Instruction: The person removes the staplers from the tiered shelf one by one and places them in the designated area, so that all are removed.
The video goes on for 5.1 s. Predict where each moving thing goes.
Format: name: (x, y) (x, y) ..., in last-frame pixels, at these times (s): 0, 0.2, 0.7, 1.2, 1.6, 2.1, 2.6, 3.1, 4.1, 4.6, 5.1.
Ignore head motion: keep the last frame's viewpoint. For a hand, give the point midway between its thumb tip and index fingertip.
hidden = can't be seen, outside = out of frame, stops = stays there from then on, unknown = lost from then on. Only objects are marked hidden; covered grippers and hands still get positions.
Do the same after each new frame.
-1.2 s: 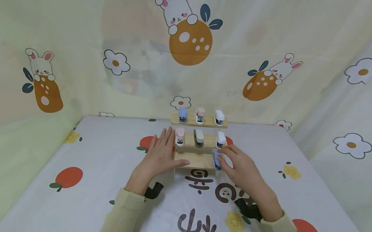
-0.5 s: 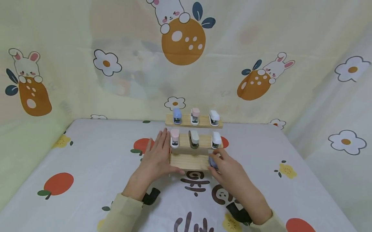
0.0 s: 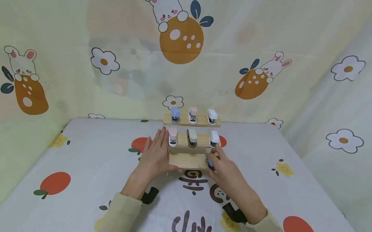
blue mini stapler: (210, 163) (210, 163) (209, 163) (209, 163) (212, 164) (218, 165) (229, 159) (232, 151) (234, 149) (235, 151) (234, 152)
right hand: (212, 162) (212, 162) (212, 161) (212, 160) (213, 162) (219, 163) (229, 157) (232, 150) (236, 147) (236, 151) (236, 152)

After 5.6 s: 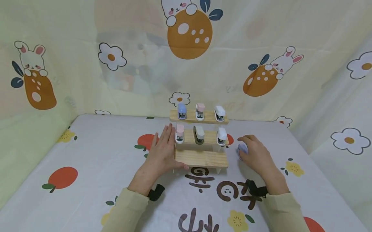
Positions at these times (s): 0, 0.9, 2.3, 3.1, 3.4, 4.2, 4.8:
white mini stapler: (221, 136) (221, 136) (223, 139) (232, 138) (241, 136) (256, 139) (257, 145)
right hand: (243, 145) (229, 131) (224, 136) (232, 135) (241, 134) (254, 137) (256, 142)

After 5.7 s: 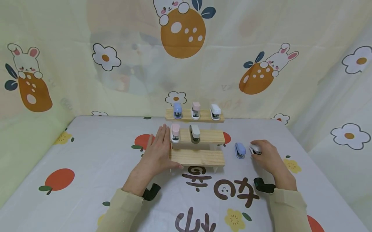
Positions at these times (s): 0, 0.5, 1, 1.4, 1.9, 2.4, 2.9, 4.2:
right hand: (255, 148) (255, 150) (257, 141) (252, 136) (240, 133) (226, 135) (213, 133) (195, 134)

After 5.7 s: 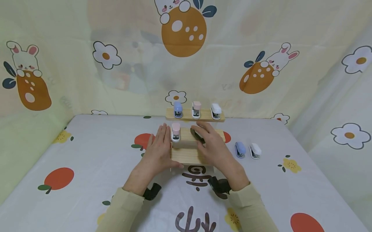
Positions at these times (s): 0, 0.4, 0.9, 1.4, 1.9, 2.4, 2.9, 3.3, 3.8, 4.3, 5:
olive green mini stapler: (198, 135) (201, 135) (207, 137) (213, 137) (220, 136) (227, 134) (235, 132) (243, 132) (252, 132) (260, 135) (268, 138)
right hand: (200, 134) (203, 133) (209, 133) (215, 135) (221, 134) (228, 132) (236, 131) (244, 130) (252, 131) (260, 133) (269, 136)

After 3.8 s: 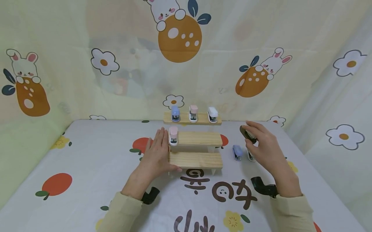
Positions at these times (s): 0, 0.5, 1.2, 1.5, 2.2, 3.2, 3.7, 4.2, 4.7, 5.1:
olive green mini stapler: (248, 135) (255, 137) (263, 140) (265, 142) (265, 147) (265, 153) stops
right hand: (248, 134) (256, 135) (265, 138) (266, 140) (266, 146) (266, 151) (266, 151) (263, 142) (249, 136) (235, 134)

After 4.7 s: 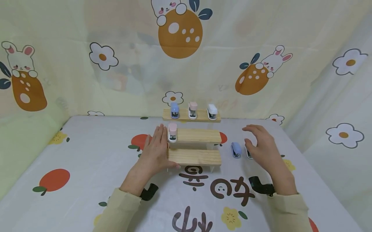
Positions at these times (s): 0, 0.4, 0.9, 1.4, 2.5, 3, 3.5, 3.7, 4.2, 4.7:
pink mini stapler: (173, 133) (173, 133) (173, 133) (173, 133) (173, 133) (173, 132) (174, 132) (176, 134) (180, 136) (179, 137)
right hand: (248, 134) (235, 132) (219, 130) (201, 129) (180, 134) (178, 134) (179, 134) (179, 134) (182, 137) (182, 136)

